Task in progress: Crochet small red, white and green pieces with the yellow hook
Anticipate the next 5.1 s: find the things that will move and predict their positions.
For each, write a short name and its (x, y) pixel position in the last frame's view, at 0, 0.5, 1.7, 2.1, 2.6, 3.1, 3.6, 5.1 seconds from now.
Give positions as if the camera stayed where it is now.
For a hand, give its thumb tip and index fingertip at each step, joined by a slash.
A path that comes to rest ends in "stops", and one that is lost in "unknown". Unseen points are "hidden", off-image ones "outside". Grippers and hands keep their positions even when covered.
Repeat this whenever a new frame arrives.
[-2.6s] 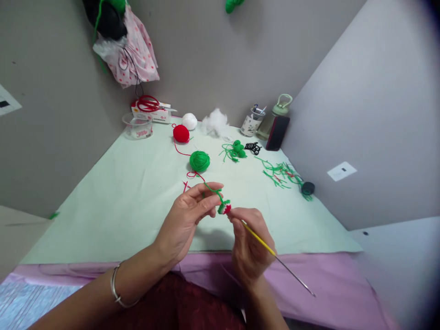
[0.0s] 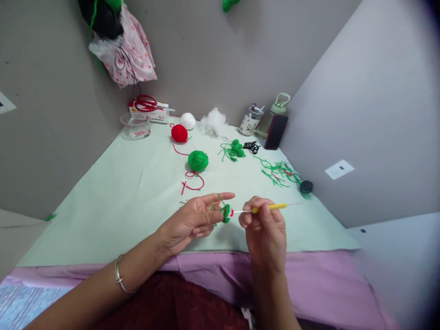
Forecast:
yellow crochet hook: (268, 208) (270, 218) (259, 160) (248, 159) (242, 164) (237, 166) (235, 158) (235, 167)
small red, white and green crochet piece: (228, 214) (230, 213) (229, 154) (228, 158) (220, 163) (215, 170) (219, 161) (220, 174)
left hand: (230, 213)/(235, 198) (235, 218)/(233, 209) (225, 155)/(219, 157) (212, 329)/(228, 318) unknown
right hand: (264, 202)/(254, 207) (245, 209)/(238, 209) (230, 153)/(229, 151) (231, 153)/(229, 154) (223, 158)/(221, 157) (218, 164)/(217, 163) (220, 159)/(223, 159) (223, 171)/(228, 171)

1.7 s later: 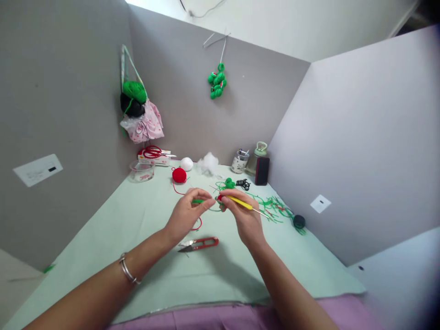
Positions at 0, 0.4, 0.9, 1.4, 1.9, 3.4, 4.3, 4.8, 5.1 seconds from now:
yellow crochet hook: (243, 204) (237, 200) (232, 205) (227, 208) (227, 199) (226, 208) (239, 206) (248, 208) (259, 231)
small red, white and green crochet piece: (220, 199) (220, 199) (215, 204) (210, 212) (213, 203) (215, 215) (229, 214) (229, 211) (234, 229)
left hand: (216, 200)/(212, 200) outside unknown
right hand: (220, 198)/(220, 196) (222, 196)/(221, 195) (216, 200)/(215, 199) (212, 207)/(211, 205) (214, 201)/(217, 200) (216, 212)/(222, 212) (232, 210)/(236, 211) (233, 209)/(238, 209) (240, 229)/(244, 229)

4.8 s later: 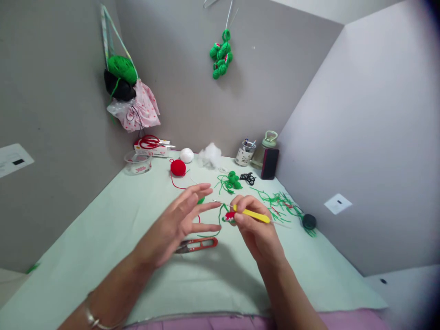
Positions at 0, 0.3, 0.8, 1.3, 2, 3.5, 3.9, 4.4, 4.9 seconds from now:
yellow crochet hook: (252, 214) (266, 249) (263, 242) (261, 239) (253, 248) (255, 261) (259, 267) (268, 308) (279, 324)
small red, white and green crochet piece: (229, 216) (234, 243) (234, 236) (232, 234) (226, 236) (225, 242) (225, 242) (221, 239) (223, 238)
left hand: (199, 190)/(214, 187) (183, 174)/(200, 215) (231, 237)/(222, 221) (221, 233)/(218, 201) (219, 231)/(226, 227) (230, 240)/(220, 206) (231, 244)/(215, 202) (225, 237)/(215, 205) (218, 238)/(214, 210)
right hand: (234, 215)/(240, 214) (241, 244)/(247, 243) (239, 229)/(237, 228) (237, 226)/(236, 225) (227, 233)/(228, 233) (229, 246)/(232, 243) (232, 246)/(228, 242) (239, 266)/(230, 257) (247, 279)/(234, 269)

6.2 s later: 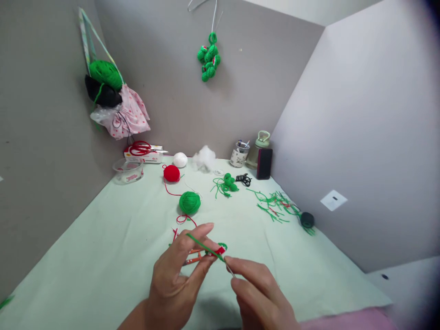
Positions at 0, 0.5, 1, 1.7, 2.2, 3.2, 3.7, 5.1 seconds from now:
yellow crochet hook: (233, 274) (229, 271) (226, 267) (253, 328) outside (292, 304) (286, 278) (280, 268)
small red, white and green crochet piece: (220, 250) (219, 247) (222, 248) (221, 249) (223, 253) (218, 257) (222, 258) (229, 268)
left hand: (207, 251)/(210, 228) (209, 251)/(221, 233) (221, 246)/(213, 222) (216, 250)/(207, 226) (222, 252)/(212, 225) (221, 262)/(222, 224) (226, 259)/(225, 230) (232, 263)/(232, 240)

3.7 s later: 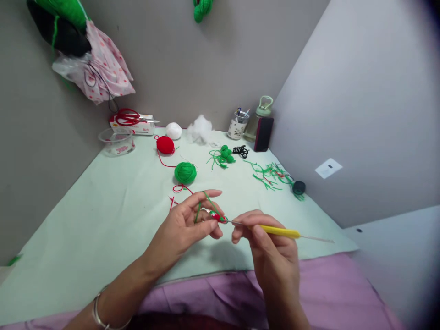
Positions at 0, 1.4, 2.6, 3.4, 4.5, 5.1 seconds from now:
yellow crochet hook: (278, 231) (273, 223) (263, 215) (255, 213) (262, 212) (264, 211)
small red, white and green crochet piece: (217, 218) (223, 226) (232, 242) (236, 247) (233, 229) (234, 231)
left hand: (220, 218)/(221, 194) (227, 221)/(227, 203) (230, 228)/(234, 208) (236, 244)/(242, 215) (225, 230)/(228, 206) (231, 231)/(233, 200)
right hand: (255, 225)/(245, 225) (253, 219)/(244, 224) (257, 216)/(245, 224) (251, 215)/(243, 229) (252, 209)/(246, 220) (250, 210)/(245, 220)

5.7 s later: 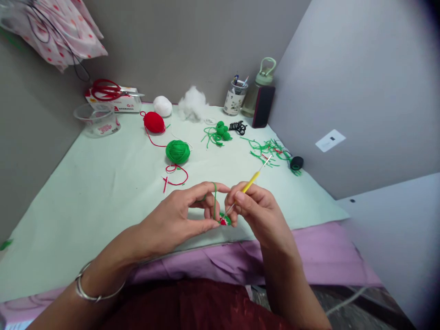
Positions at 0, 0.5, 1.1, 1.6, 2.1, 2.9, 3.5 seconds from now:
yellow crochet hook: (250, 183) (272, 189) (280, 201) (274, 200) (282, 207) (278, 228) (275, 210)
small red, white and green crochet piece: (225, 220) (223, 203) (226, 199) (229, 200) (226, 205) (223, 207) (222, 207)
left hand: (222, 222)/(232, 196) (217, 209)/(220, 195) (224, 209)/(223, 188) (224, 207)/(223, 184) (225, 208)/(221, 189) (225, 204)/(221, 183) (223, 203)/(221, 184)
right hand: (234, 191)/(230, 204) (249, 191)/(244, 200) (263, 197)/(251, 203) (259, 195)/(247, 201) (250, 202)/(243, 201) (241, 205)/(229, 200) (242, 200)/(233, 197)

